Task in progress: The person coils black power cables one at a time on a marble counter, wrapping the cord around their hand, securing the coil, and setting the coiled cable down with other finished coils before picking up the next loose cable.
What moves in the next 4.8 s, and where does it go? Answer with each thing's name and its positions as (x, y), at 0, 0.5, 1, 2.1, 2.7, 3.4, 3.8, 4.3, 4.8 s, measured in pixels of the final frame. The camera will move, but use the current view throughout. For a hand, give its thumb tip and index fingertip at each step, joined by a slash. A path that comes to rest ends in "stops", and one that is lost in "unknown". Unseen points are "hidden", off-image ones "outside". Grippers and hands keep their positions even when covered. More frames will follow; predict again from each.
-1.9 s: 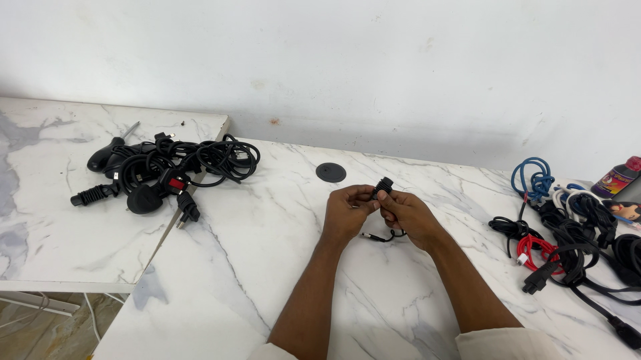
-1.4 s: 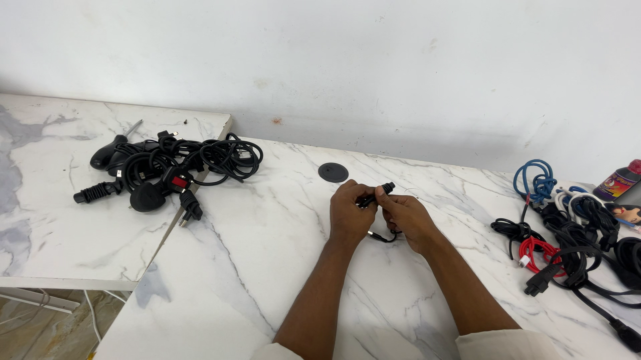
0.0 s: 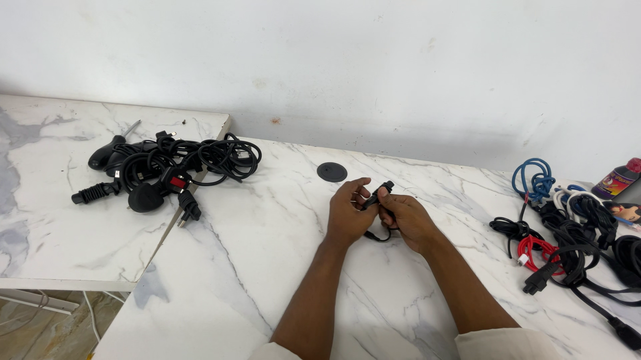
left hand: (377, 202)/(371, 180) (379, 200)/(380, 188) (375, 199)/(369, 190) (375, 205)/(376, 175) (374, 206)/(379, 177) (364, 201)/(370, 175) (364, 200)/(379, 176) (371, 203)/(373, 167) (371, 207)/(370, 178)
right hand: (383, 187)/(387, 216) (383, 188)/(377, 213) (381, 189)/(372, 210) (377, 200)/(368, 204) (384, 198)/(373, 206) (376, 197)/(371, 207) (372, 196)/(369, 207) (378, 192)/(368, 197) (379, 196)/(368, 200)

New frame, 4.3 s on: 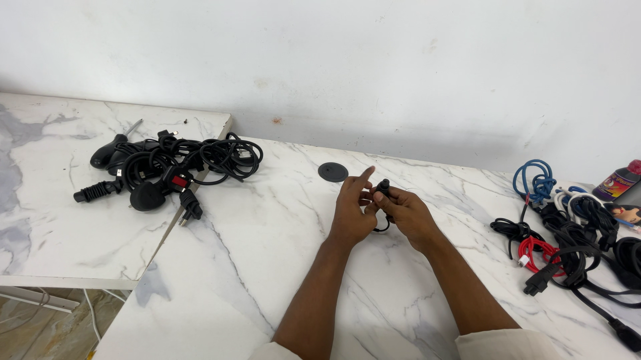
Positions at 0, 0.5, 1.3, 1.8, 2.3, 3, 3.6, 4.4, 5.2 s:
black cable with tightly wound coil: (381, 191) (383, 194) (377, 192) (372, 189) (372, 190) (368, 192) (373, 188) (349, 182) (353, 193)
left hand: (372, 203)/(375, 167) (373, 207)/(372, 178) (369, 203)/(368, 191) (374, 199)/(366, 185) (381, 199)/(372, 176) (375, 200)/(368, 180) (377, 199)/(376, 185) (345, 193)/(344, 180) (349, 200)/(350, 188)
right hand: (379, 193)/(370, 197) (380, 196)/(370, 200) (375, 194)/(369, 204) (378, 207)/(370, 205) (381, 201)/(372, 202) (374, 208)/(380, 211) (375, 202)/(377, 203) (361, 203)/(364, 202) (366, 193)/(360, 193)

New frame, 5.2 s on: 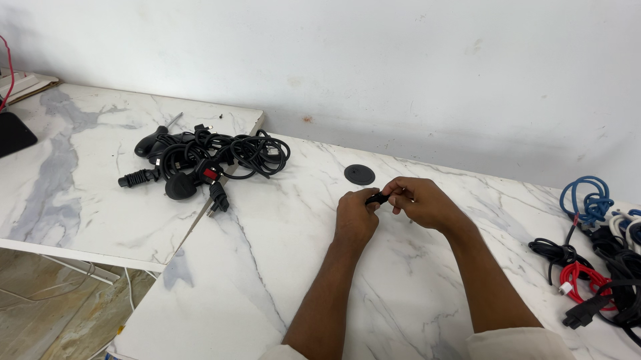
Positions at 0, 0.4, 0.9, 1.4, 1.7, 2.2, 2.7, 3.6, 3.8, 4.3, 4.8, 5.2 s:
black cable with tightly wound coil: (378, 198) (385, 202) (406, 210) (392, 193) (389, 193) (388, 191) (392, 202) (391, 198) (389, 196) (385, 197) (382, 192) (385, 192)
left hand: (374, 205)/(376, 193) (376, 207)/(382, 194) (393, 216)/(396, 207) (383, 200)/(380, 191) (382, 200)/(378, 192) (381, 197)/(382, 187) (382, 205)/(385, 198) (396, 200)/(382, 186) (393, 195)/(389, 196) (389, 198)/(388, 196) (386, 191)/(391, 190) (388, 197)/(389, 182)
right hand: (392, 199)/(385, 199) (399, 193)/(388, 191) (410, 193)/(407, 186) (391, 216)/(388, 215) (393, 214)/(386, 219) (397, 202)/(397, 203) (402, 208)/(395, 203) (400, 199)/(399, 197) (396, 195)/(395, 193) (399, 194)/(397, 187) (421, 181)/(404, 177) (413, 176)/(405, 186)

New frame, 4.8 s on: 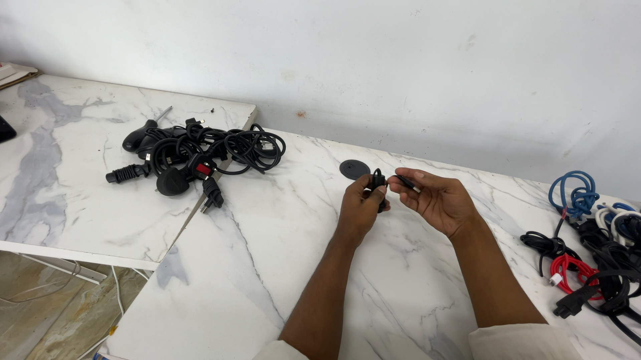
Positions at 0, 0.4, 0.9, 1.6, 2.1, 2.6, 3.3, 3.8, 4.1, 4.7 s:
black cable with tightly wound coil: (379, 187) (381, 187) (391, 193) (380, 195) (373, 195) (377, 194) (383, 194) (383, 196) (381, 199) (381, 202)
left hand: (383, 186)/(387, 184) (385, 192)/(386, 177) (405, 201)/(387, 193) (378, 182)/(384, 184) (368, 175)/(370, 179) (369, 172)/(375, 181) (384, 185)/(382, 184) (382, 184)/(382, 190) stops
right hand: (418, 176)/(401, 172) (409, 171)/(401, 181) (401, 181)/(395, 179) (401, 176)/(390, 180) (391, 194)/(388, 178) (392, 190)/(390, 181) (394, 187)/(392, 178) (393, 192)/(388, 182) (391, 193)/(385, 181) (396, 191)/(392, 179)

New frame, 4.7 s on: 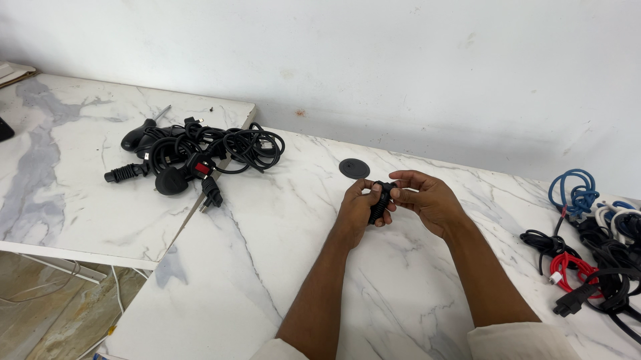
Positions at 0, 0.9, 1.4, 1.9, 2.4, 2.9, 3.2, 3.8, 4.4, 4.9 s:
black cable with tightly wound coil: (381, 201) (384, 195) (385, 191) (380, 190) (379, 189) (382, 195) (379, 193) (373, 186) (376, 189) (368, 190)
left hand: (377, 182)/(383, 190) (390, 180)/(382, 188) (392, 193)/(385, 191) (390, 192)/(382, 190) (391, 195)/(382, 191) (392, 200)/(388, 196) (392, 197)/(387, 194) (385, 189)/(372, 173) (390, 191)/(385, 181) (377, 188)/(371, 185)
right hand: (395, 190)/(391, 178) (399, 186)/(394, 177) (396, 188)/(394, 179) (396, 189)/(397, 179) (397, 185)/(398, 172) (397, 193)/(400, 189) (397, 189)/(399, 184) (388, 192)/(390, 180) (392, 195)/(393, 188) (383, 198)/(382, 193)

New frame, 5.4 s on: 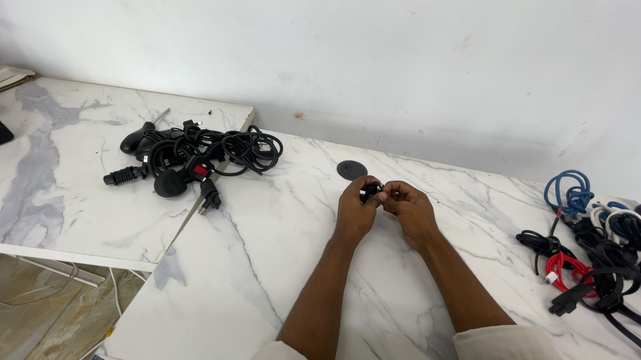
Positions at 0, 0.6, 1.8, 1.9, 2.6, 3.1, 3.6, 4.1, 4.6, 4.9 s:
left hand: (385, 194)/(379, 187) (385, 199)/(378, 189) (380, 205)/(380, 186) (381, 203)/(380, 183) (384, 197)/(379, 184) (388, 197)/(384, 184) (393, 195)/(383, 184) (387, 186)/(389, 188) (389, 189)/(383, 196) (386, 184)/(380, 199)
right hand: (381, 196)/(383, 195) (379, 200)/(383, 198) (388, 195)/(388, 199) (389, 194)/(387, 198) (396, 195)/(395, 196) (399, 195)/(398, 194) (401, 184)/(399, 183) (395, 186)/(386, 190) (390, 190)/(385, 193) (393, 193)/(388, 199)

